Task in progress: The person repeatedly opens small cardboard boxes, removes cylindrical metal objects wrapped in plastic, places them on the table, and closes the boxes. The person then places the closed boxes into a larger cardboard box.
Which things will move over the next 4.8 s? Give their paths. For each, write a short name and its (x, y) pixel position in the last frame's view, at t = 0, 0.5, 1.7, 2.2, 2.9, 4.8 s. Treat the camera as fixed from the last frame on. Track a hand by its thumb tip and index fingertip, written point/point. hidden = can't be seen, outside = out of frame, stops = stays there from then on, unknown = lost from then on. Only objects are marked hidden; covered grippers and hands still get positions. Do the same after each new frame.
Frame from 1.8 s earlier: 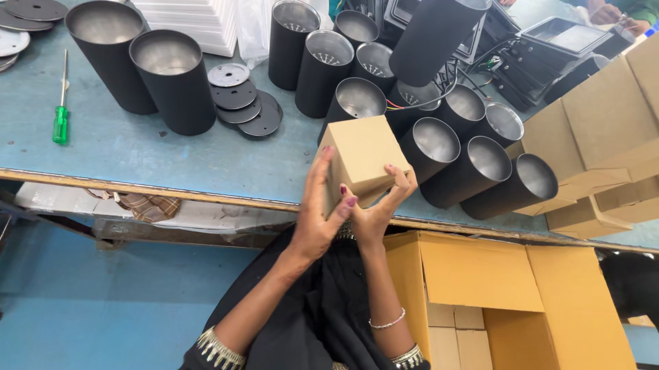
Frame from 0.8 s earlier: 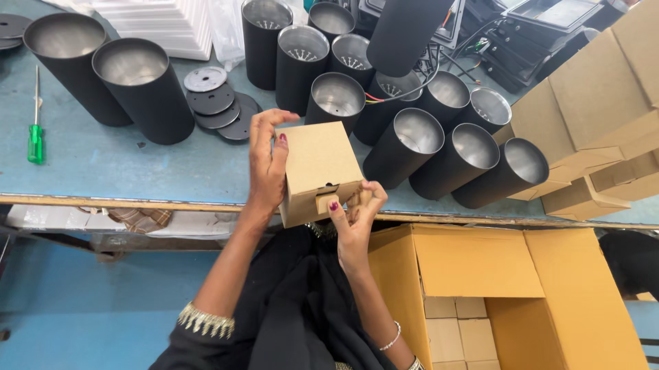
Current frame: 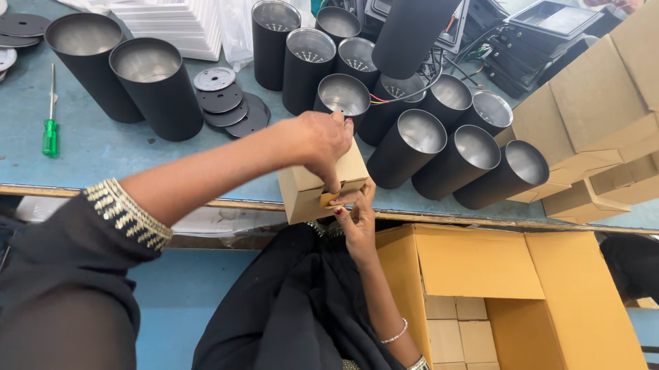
small brown cardboard box: (321, 183) (318, 174) (328, 171) (321, 172) (345, 162) (305, 167)
black metal cylinder: hidden hidden (337, 159) (323, 164) (358, 157) (515, 82)
clear plastic bag: hidden (335, 179) (346, 166) (321, 149) (346, 152) (313, 153)
left hand: (330, 195)/(345, 118) (306, 68)/(316, 53) (326, 173)/(325, 110) (305, 212)/(269, 161) (349, 216)/(312, 172) (309, 212)/(259, 167)
right hand: (336, 207)/(335, 205) (334, 209)/(333, 206) (377, 143)/(381, 124) (371, 145)/(372, 131) (335, 180)/(343, 189) (537, 55)/(547, 48)

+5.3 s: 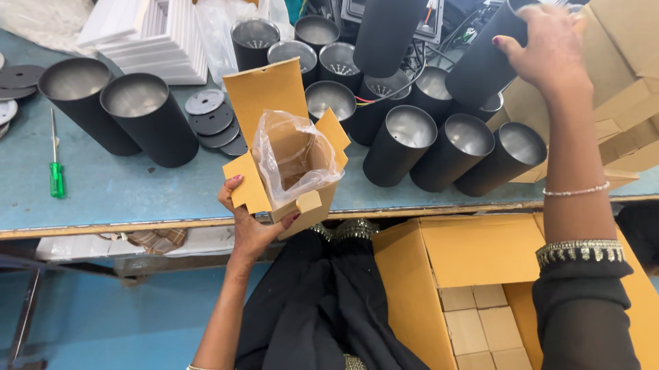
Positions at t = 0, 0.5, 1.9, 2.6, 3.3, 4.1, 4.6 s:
small brown cardboard box: (288, 166) (342, 174) (328, 176) (324, 177) (325, 174) (384, 241) (639, 335)
black metal cylinder: (492, 57) (477, 84) stops
clear plastic bag: (295, 156) (347, 161) hidden hidden hidden hidden hidden
left hand: (299, 218)/(241, 176) (329, 227)/(289, 166) (336, 208)/(290, 176) (327, 196)/(311, 195) (327, 186)/(309, 190) (261, 182)/(256, 176) (265, 181)/(273, 173)
right hand: (502, 36)/(523, 10) (396, 173)/(387, 123) (338, 197)/(335, 177) (352, 192)/(332, 184) (343, 194)/(332, 185) (427, 290)/(439, 235) (639, 357)/outside

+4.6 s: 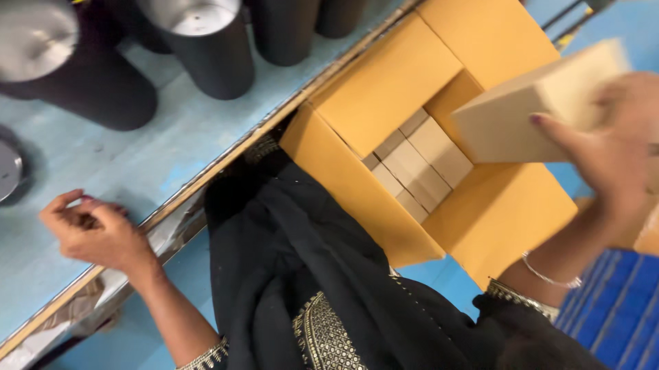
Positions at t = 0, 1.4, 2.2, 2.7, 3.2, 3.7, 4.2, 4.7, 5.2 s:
small brown cardboard box: (541, 108) (389, 169) (360, 206) (360, 206) (356, 207) (359, 208) (371, 208) (375, 207) (373, 201)
right hand: (545, 130)/(599, 117) (411, 153)/(435, 135) (370, 184)/(391, 168) (380, 185)/(394, 172) (371, 178)/(393, 137) (372, 180)/(399, 138) (386, 161)/(393, 144) (405, 142)/(398, 136) (387, 170)/(373, 180)

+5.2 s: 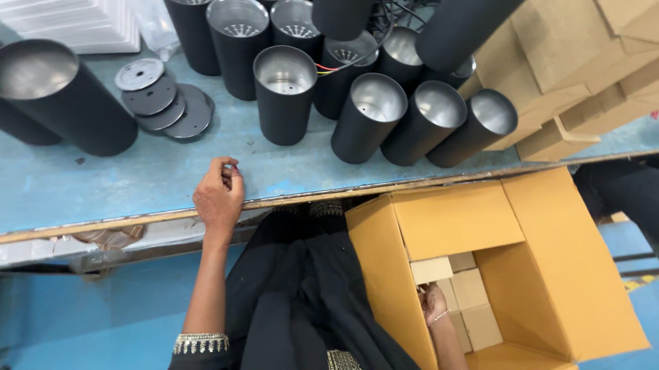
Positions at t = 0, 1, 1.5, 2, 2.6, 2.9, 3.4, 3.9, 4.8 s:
small brown cardboard box: hidden hidden hidden (356, 147) (256, 146) (256, 150) (259, 152) (262, 150) (267, 157)
left hand: (235, 170)/(234, 165) outside/(239, 362) outside/(306, 368) (332, 229)/(288, 148) (294, 180)/(227, 158) (297, 181)/(226, 170) (255, 184)/(253, 192) (266, 173)/(207, 147) (261, 174)/(215, 128)

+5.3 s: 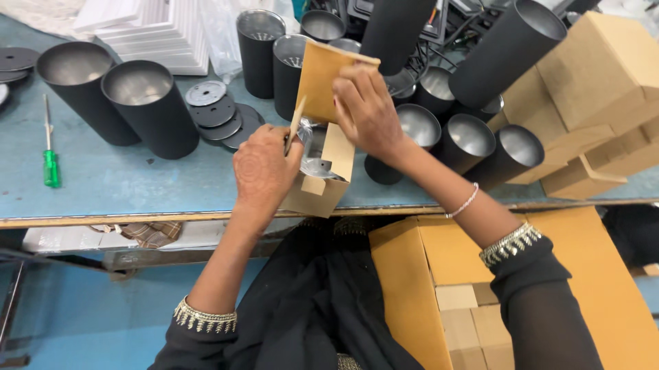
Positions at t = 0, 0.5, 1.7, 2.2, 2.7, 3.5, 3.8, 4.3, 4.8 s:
small brown cardboard box: (321, 164) (319, 161) (231, 141) (206, 146) (206, 146) (206, 146) (206, 146) (206, 146) (214, 147)
black metal cylinder: (314, 144) (321, 152) (512, 205) (444, 225) (340, 239) (349, 158) (331, 168) (337, 161) (337, 161)
clear plastic bag: (314, 156) (320, 150) (495, 206) (441, 223) (339, 240) (270, 250) (307, 254) (298, 250) (306, 189)
left hand: (299, 139)/(287, 133) (283, 144)/(292, 137) (199, 147)/(201, 136) (314, 225)/(308, 190) (289, 226)/(302, 192) (177, 234)/(208, 241) (226, 224)/(250, 235) (267, 207)/(267, 197) (171, 147)/(153, 142)
right hand: (334, 103)/(330, 87) (374, 140)/(371, 152) (595, 197)/(570, 230) (524, 204)/(515, 239) (385, 238)/(373, 250) (345, 169)/(352, 155) (333, 179)/(338, 156) (301, 268)/(295, 210) (341, 224)/(323, 183)

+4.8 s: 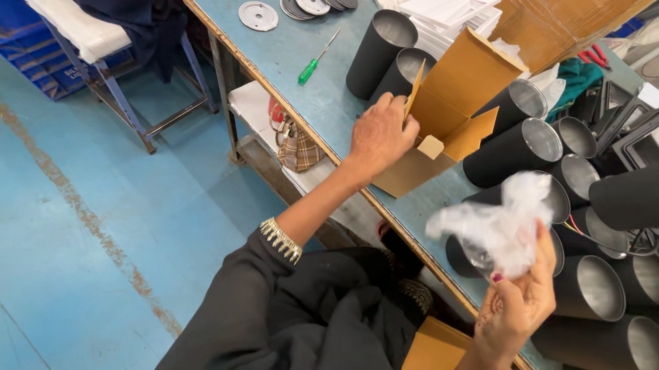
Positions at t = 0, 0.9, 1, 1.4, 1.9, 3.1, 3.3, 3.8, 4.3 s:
small brown cardboard box: (432, 139) (470, 215) (476, 208) (450, 202) (465, 207) (458, 197) (463, 194) stops
clear plastic bag: (496, 226) (461, 212) (457, 210) hidden hidden hidden hidden hidden hidden
left hand: (413, 116)/(402, 104) (462, 206)/(457, 198) (448, 181)/(443, 175) (455, 170)/(463, 145) (444, 232)/(450, 211) (445, 224)/(458, 208) (441, 224)/(454, 209) (446, 221)/(453, 204) (457, 209)/(454, 198)
right hand: (500, 275)/(518, 234) (469, 215)/(477, 205) (495, 215)/(505, 200) (466, 203)/(471, 177) (484, 207)/(548, 184) (476, 226)/(462, 211) (476, 225)/(462, 210) stops

